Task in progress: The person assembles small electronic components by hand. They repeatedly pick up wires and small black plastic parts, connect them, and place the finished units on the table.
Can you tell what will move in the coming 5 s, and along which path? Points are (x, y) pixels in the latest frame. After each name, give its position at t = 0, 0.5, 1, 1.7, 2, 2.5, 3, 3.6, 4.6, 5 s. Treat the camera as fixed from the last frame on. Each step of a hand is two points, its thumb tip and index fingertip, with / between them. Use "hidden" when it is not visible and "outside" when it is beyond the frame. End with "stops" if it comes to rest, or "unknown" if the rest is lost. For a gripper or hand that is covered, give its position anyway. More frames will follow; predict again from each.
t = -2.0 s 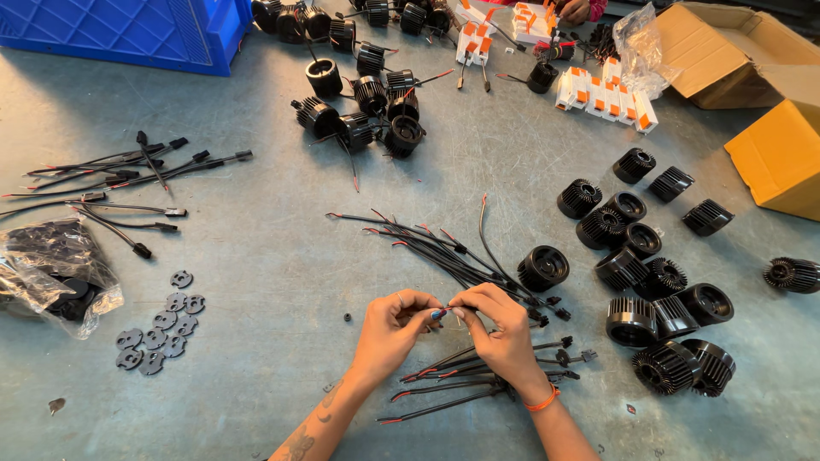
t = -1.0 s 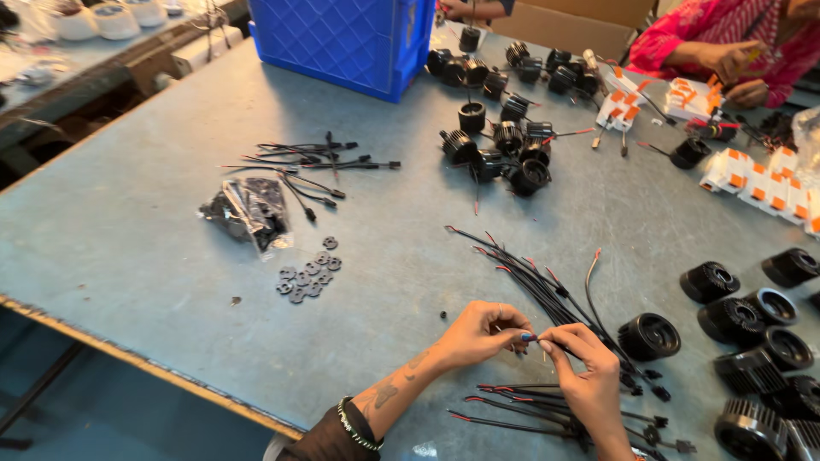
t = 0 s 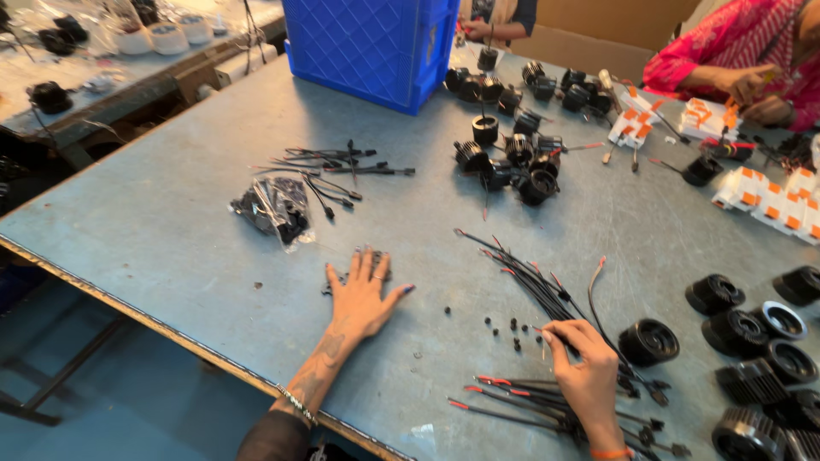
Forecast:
black cable with connector: (577, 348) (569, 354) (565, 355) (554, 350) (554, 352) (554, 352) (561, 348) stops
pile of grey plastic discs: (356, 274) (432, 324) (450, 327) (452, 306) stops
grey notched plastic disc: hidden hidden hidden hidden (457, 328) (484, 314) (519, 327) (522, 330) stops
left hand: (407, 288)/(383, 253) (463, 340)/(464, 298) (476, 320)/(485, 317) (478, 328)/(485, 316) (458, 338)/(462, 326) (485, 322)/(481, 312) (516, 332)/(516, 327) (520, 335)/(517, 330) (527, 335)/(525, 333) (526, 337)/(520, 337)
right hand: (549, 334)/(550, 324) (535, 337)/(537, 332) (537, 339)/(537, 333) (526, 339)/(528, 335) (526, 338)/(527, 335) (528, 338)/(529, 333) (534, 335)/(538, 330) (538, 335)/(543, 332) (538, 336)/(540, 334) (543, 330)/(547, 329)

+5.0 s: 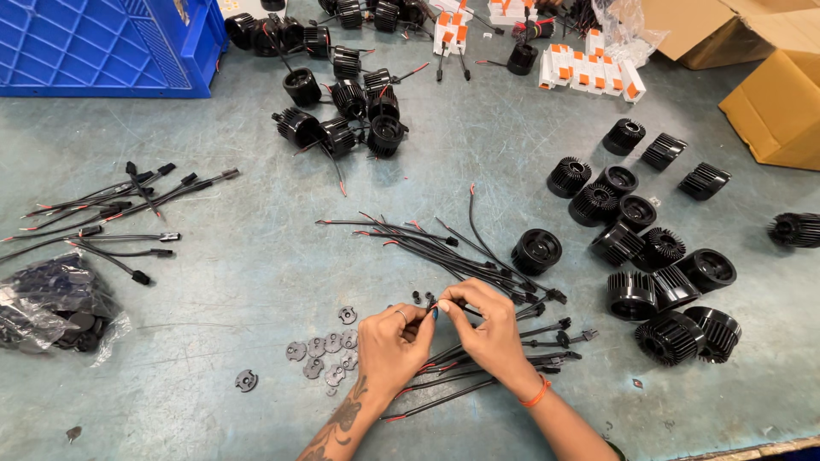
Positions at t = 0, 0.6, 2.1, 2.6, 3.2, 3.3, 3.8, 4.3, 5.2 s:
left hand: (431, 314)/(425, 316) (430, 316)/(423, 316) (428, 307)/(433, 311) (413, 295)/(420, 311) (422, 301)/(424, 298) (422, 303)/(424, 288) (425, 312)/(427, 296) (428, 316)/(427, 296) (428, 318)/(431, 298)
right hand: (444, 302)/(447, 297) (439, 307)/(439, 305) (434, 323)/(430, 293) (449, 306)/(451, 296) (451, 305)/(444, 297) (453, 307)/(444, 299) (454, 312)/(447, 302) (448, 311)/(443, 306) (453, 316)/(442, 304)

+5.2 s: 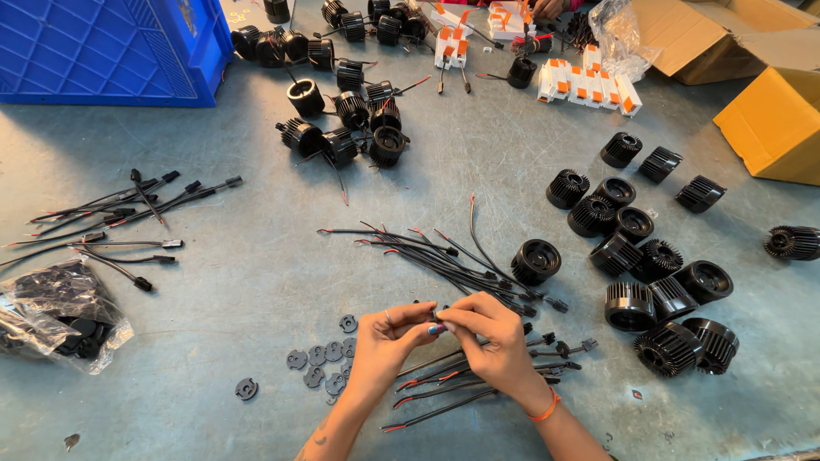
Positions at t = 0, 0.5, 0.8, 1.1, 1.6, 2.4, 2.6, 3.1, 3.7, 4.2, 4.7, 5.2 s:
black cable with connector: (477, 328) (468, 319) (471, 321) (458, 303) (471, 331) (456, 354) stops
grey notched plastic disc: (437, 318) (439, 320) (445, 321) (461, 307) hidden hidden hidden hidden hidden hidden hidden hidden
grey notched plastic disc: hidden hidden hidden hidden hidden hidden (375, 346) (417, 321) (430, 317) stops
left hand: (428, 326)/(431, 306) (432, 322)/(445, 312) (424, 316)/(443, 323) (391, 296)/(412, 302) (423, 319)/(432, 313) (379, 350)/(380, 333) (376, 354)/(378, 337) (415, 328)/(419, 314) (424, 323)/(429, 313) (423, 323)/(421, 311) (431, 329)/(431, 320) (425, 323)/(430, 313)
right hand: (453, 323)/(441, 311) (450, 329)/(442, 303) (449, 327)/(445, 309) (459, 312)/(465, 308) (441, 324)/(437, 306) (440, 323)/(440, 311) (444, 320)/(444, 311) (453, 310)/(457, 308) (449, 316)/(454, 309) (447, 319)/(452, 311) stops

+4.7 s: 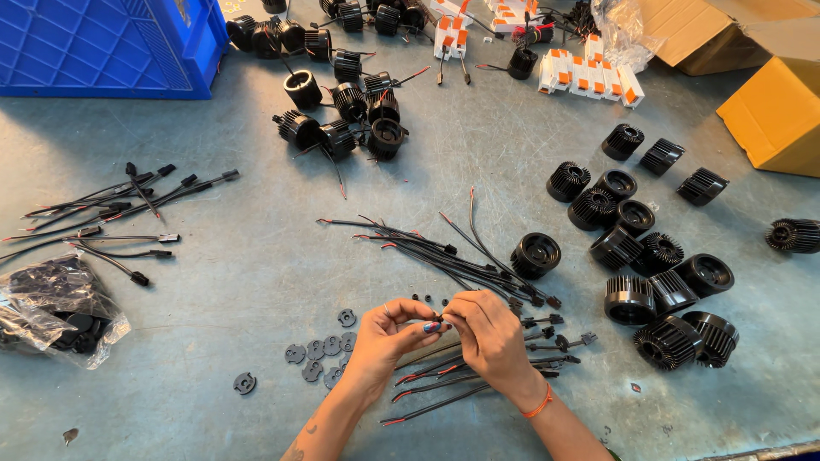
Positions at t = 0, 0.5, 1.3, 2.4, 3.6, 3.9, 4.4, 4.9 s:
black cable with connector: (487, 320) (488, 321) (480, 317) (467, 323) (444, 353) stops
black cable with connector: hidden hidden hidden hidden (455, 267) (467, 268) (466, 279) (462, 300)
black cable with connector: hidden hidden hidden hidden hidden (457, 278) (462, 295) (442, 296)
grey notched plastic disc: (433, 319) (432, 316) (431, 305) (469, 327) (494, 329) (500, 329) (500, 329) hidden
left hand: (430, 325)/(430, 315) (424, 318)/(428, 309) (409, 307)/(414, 290) (405, 305)/(408, 313) (387, 313)/(390, 305) (411, 313)/(414, 273) (398, 302)/(401, 292) (410, 309)/(412, 303)
right hand: (447, 314)/(451, 307) (444, 316)/(444, 309) (451, 312)/(446, 302) (444, 324)/(451, 311) (473, 299)/(477, 290) (510, 267)/(510, 267) (544, 258)/(529, 258) (463, 297)/(463, 274)

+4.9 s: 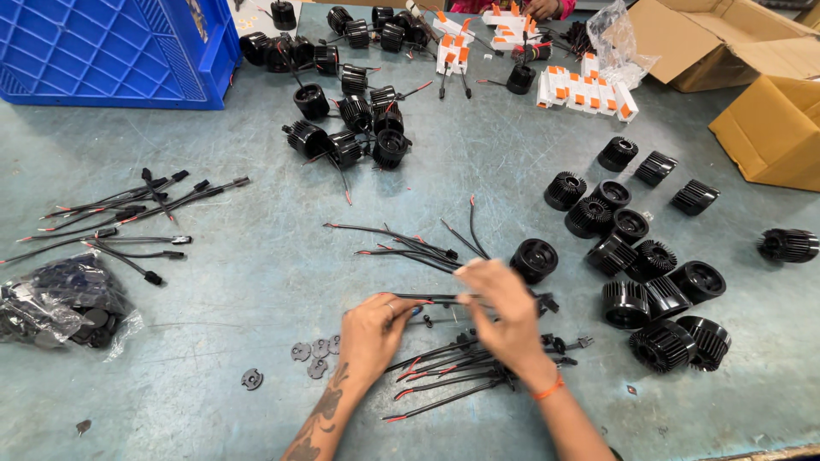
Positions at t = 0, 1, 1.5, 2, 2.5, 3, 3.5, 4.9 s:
black cable with connector: (461, 300) (450, 297) (486, 321) (480, 328) (482, 326) (483, 326) (479, 322) (474, 318)
grey notched plastic disc: hidden (348, 318) (404, 313) (415, 313) (420, 313) (425, 314) (426, 310) (430, 308)
left hand: (411, 309)/(413, 303) (352, 326)/(342, 310) (406, 316)/(401, 311) (416, 322)/(410, 308) (420, 324)/(417, 301) (425, 324)/(419, 304) (414, 306)/(426, 308) (419, 316)/(425, 304)
right hand: (463, 297)/(463, 274) (457, 298)/(457, 290) (448, 318)/(445, 305) (436, 328)/(431, 314) (441, 330)/(434, 313) (442, 326)/(433, 308) (447, 320)/(434, 305) (446, 315)/(439, 300)

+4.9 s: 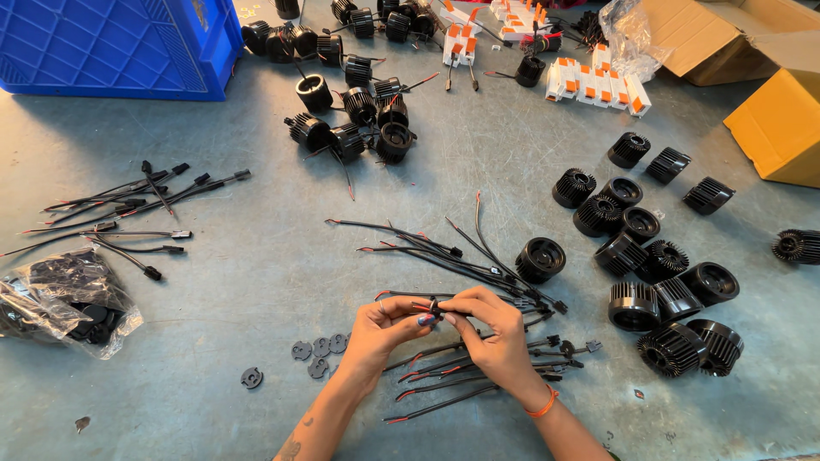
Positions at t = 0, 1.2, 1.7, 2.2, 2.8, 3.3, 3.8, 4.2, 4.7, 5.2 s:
black cable with connector: (479, 320) (482, 326) (471, 321) (470, 323) (455, 299) (459, 317) (482, 343) stops
black cable with connector: (448, 295) (448, 295) (448, 295) (448, 295) (448, 295) (448, 295) (448, 295) (448, 295) (448, 295) (505, 308)
grey notched plastic disc: (434, 309) (440, 322) (435, 316) (437, 318) (468, 304) (469, 317) hidden hidden hidden hidden
left hand: (423, 317)/(429, 305) (432, 332)/(440, 317) (422, 316)/(435, 303) (421, 312)/(422, 300) (378, 285)/(363, 268) (416, 313)/(408, 297) (407, 320)/(411, 309) (468, 326)/(481, 325) (477, 328)/(474, 325) (440, 296)/(441, 298)
right hand: (451, 317)/(444, 302) (448, 324)/(449, 323) (439, 325)/(437, 303) (439, 330)/(439, 309) (465, 311)/(468, 295) (459, 318)/(456, 298) (493, 280)/(490, 274) stops

